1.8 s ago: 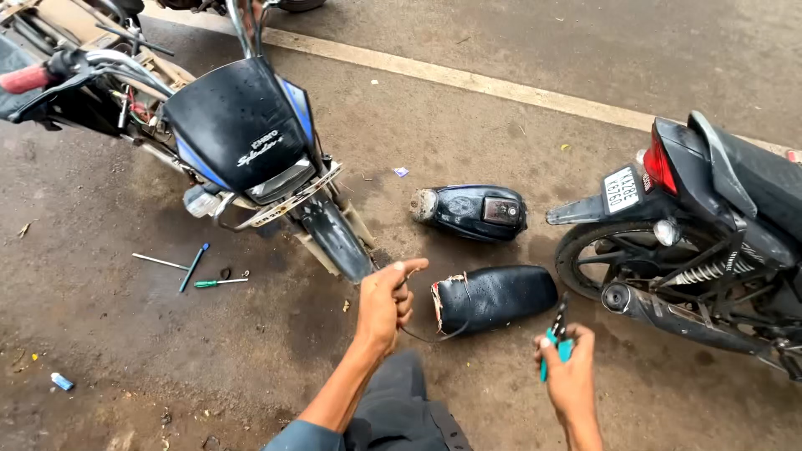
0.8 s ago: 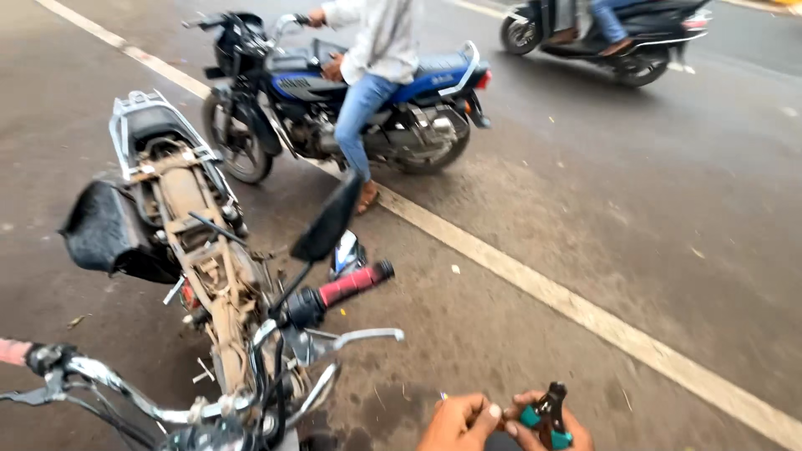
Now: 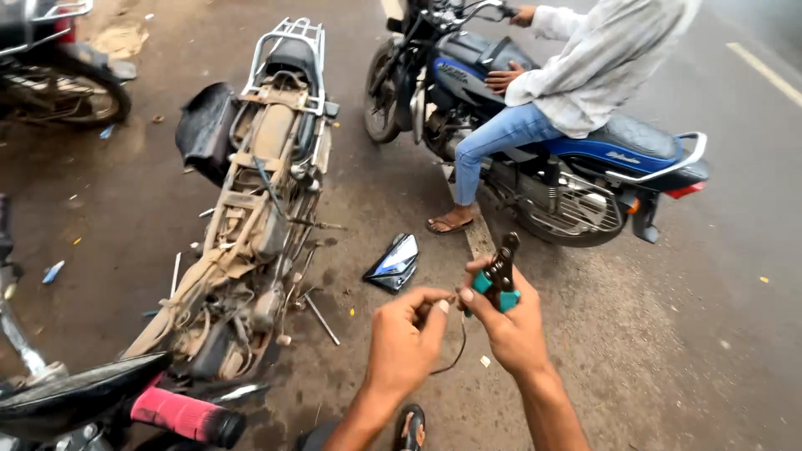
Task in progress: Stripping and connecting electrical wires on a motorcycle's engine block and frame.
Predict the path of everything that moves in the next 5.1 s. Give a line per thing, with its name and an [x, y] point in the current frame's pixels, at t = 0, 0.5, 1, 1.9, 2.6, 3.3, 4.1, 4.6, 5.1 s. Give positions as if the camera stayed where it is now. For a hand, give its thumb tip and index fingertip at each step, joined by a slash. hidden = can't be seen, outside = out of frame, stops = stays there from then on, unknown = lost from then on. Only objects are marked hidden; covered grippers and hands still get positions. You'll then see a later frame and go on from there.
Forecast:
teal-handled wire stripper: [499, 278] [434, 216] [397, 180] [435, 146] [465, 128] [484, 109] [508, 90] [495, 128] [483, 147]
thin black wire: [462, 336] [420, 256] [368, 181] [411, 155] [450, 106] [455, 101] [456, 128] [455, 193] [461, 180]
left hand: [447, 307]/[454, 301] [397, 200]/[403, 198] [370, 168]/[375, 173] [404, 145]/[406, 145] [449, 101]/[447, 108] [451, 100]/[452, 101] [452, 141]/[458, 155] [430, 230]/[434, 228] unknown
right hand: [473, 295]/[480, 272] [438, 231]/[433, 196] [399, 190]/[386, 157] [433, 155]/[419, 126] [461, 136]/[453, 99] [466, 113]/[460, 95] [476, 114]/[479, 97] [479, 141]/[482, 127] [468, 166]/[465, 152]

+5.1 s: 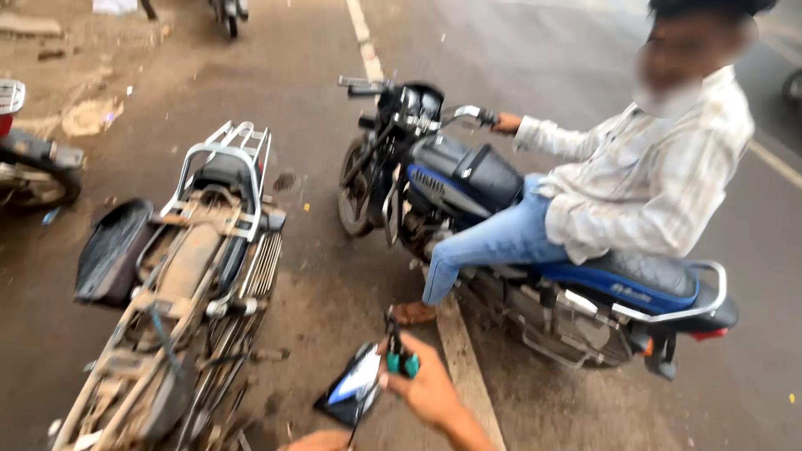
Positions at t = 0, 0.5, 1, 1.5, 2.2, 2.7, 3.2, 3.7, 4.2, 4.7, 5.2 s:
teal-handled wire stripper: [399, 352] [418, 346] [380, 323] outside outside outside outside outside outside outside outside
thin black wire: [361, 411] [374, 421] [340, 394] outside outside outside outside outside outside outside outside
right hand: [374, 385]/[373, 359] [395, 378]/[394, 352] [365, 362]/[359, 335] outside outside outside outside outside outside outside outside

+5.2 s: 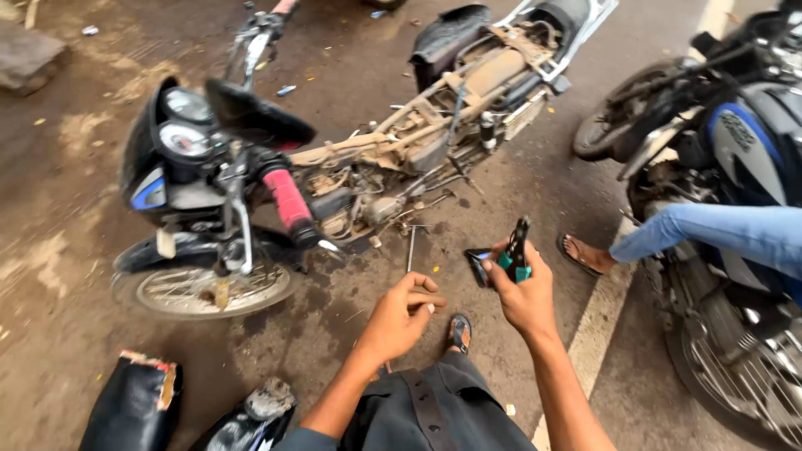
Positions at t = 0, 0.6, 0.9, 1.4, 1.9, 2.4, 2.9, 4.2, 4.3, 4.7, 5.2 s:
teal-handled wire stripper: [514, 257] [465, 296] [451, 305] [446, 305] [445, 313] [487, 290] [464, 289] [439, 280] [439, 279] [440, 278] [460, 248]
thin black wire: [432, 301] [424, 286] [430, 282] [428, 285] [421, 296] [420, 298] [435, 314] [418, 308] [418, 307] [418, 305] [377, 259]
left hand: [435, 297]/[440, 288] [424, 290]/[429, 294] [425, 283]/[428, 289] [423, 285]/[426, 292] [437, 296]/[426, 297] [435, 300]/[415, 313] [426, 312]/[433, 311] [419, 311]/[419, 308] [419, 312]/[419, 308] [426, 312]/[416, 310] [318, 218]/[318, 213]
right hand: [485, 262]/[495, 249] [456, 304]/[461, 277] [446, 319]/[451, 283] [443, 315]/[451, 289] [440, 319]/[445, 301] [456, 299]/[463, 283] [445, 302]/[451, 288] [424, 295]/[427, 280] [425, 294]/[428, 280] [432, 296]/[434, 283] [448, 251]/[448, 244]

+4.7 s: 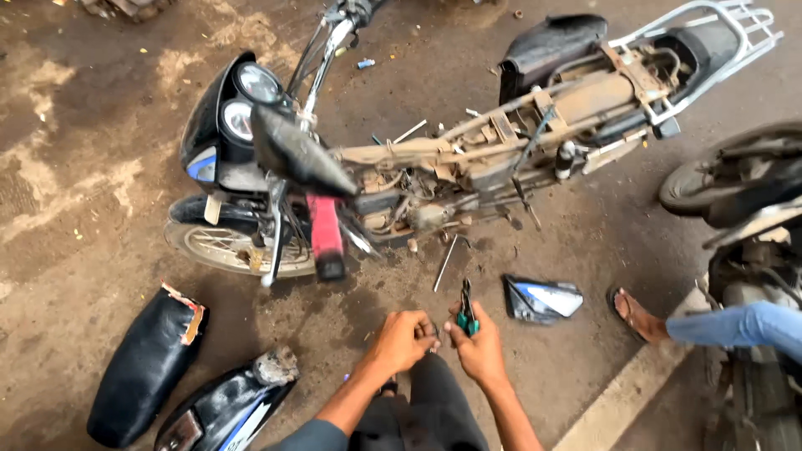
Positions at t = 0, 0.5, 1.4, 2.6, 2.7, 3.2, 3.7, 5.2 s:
teal-handled wire stripper: [465, 312] [497, 274] hidden [398, 190] [399, 193] [386, 182] [402, 165] [394, 182]
thin black wire: [435, 336] [405, 272] [369, 195] [374, 193] [382, 189] [379, 186] [377, 183] [382, 186]
left hand: [441, 346]/[431, 340] [359, 212]/[360, 206] [373, 197]/[369, 197] [369, 189]/[368, 186] [372, 188]/[370, 185] [380, 182]/[377, 174] stops
right hand: [451, 328]/[457, 316] [483, 273]/[485, 265] unknown

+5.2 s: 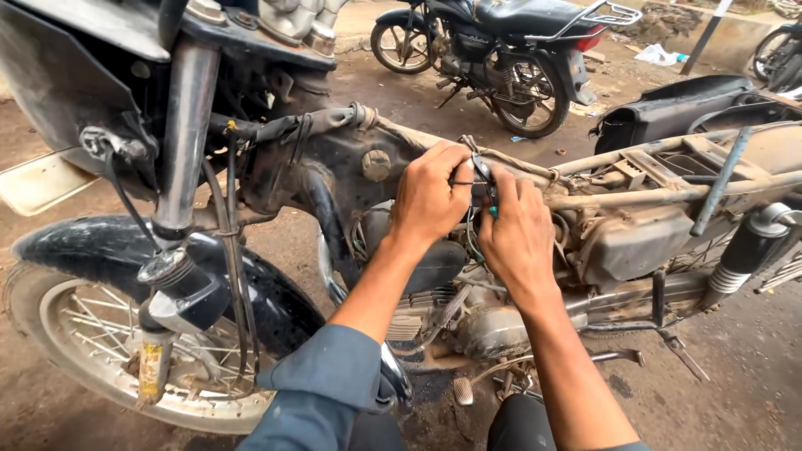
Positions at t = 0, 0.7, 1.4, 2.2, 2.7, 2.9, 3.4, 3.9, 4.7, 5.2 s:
teal-handled wire stripper: [486, 188] [488, 198] [549, 179] [592, 293] [621, 370] [609, 364] [586, 361] [573, 359] [583, 379] hidden
thin black wire: [466, 183] [462, 185] [466, 195] [477, 325] [538, 316] [568, 312] [569, 326] [557, 326] [554, 348] [543, 343]
left hand: [467, 164]/[471, 156] [487, 187]/[461, 172] [483, 188]/[455, 177] [465, 328]/[461, 338] [520, 301]/[528, 314] [553, 316]/[563, 324] [563, 326]/[563, 335] [552, 328]/[553, 334] [574, 368]/[527, 374] [537, 338]/[538, 354]
right hand: [489, 208]/[496, 167] [478, 209]/[479, 188] [514, 181]/[532, 168] [583, 449]/[594, 432] [595, 370]/[603, 345] [591, 360]/[603, 314] [573, 366]/[586, 321] [560, 361]/[574, 330] [558, 380]/[563, 357] outside

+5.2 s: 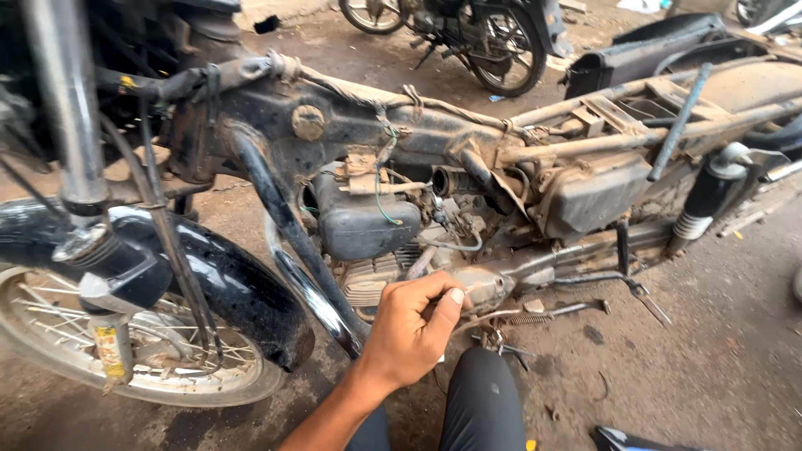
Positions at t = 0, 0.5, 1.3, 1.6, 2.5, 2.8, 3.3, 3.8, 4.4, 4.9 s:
thin black wire: [465, 294] [376, 172] [379, 152] [382, 155] [372, 157] [376, 152] [375, 149] [385, 154] [381, 156] [375, 144]
left hand: [457, 289]/[462, 306] [366, 171]/[383, 172] [371, 154]/[384, 167] [375, 155]/[385, 166] [369, 157]/[375, 167] [370, 158]/[378, 155] [373, 150]/[380, 151] [375, 154]/[378, 152] [372, 151]/[375, 149] [369, 142]/[372, 140]
right hand: [540, 433]/[550, 425] [517, 262]/[520, 256] [393, 158]/[392, 144] [395, 163]/[393, 151] [395, 175]/[376, 153] [372, 161]/[382, 160] [397, 161]/[388, 134] [410, 147]/[404, 156] [402, 156]/[396, 170] [382, 161]/[383, 148]

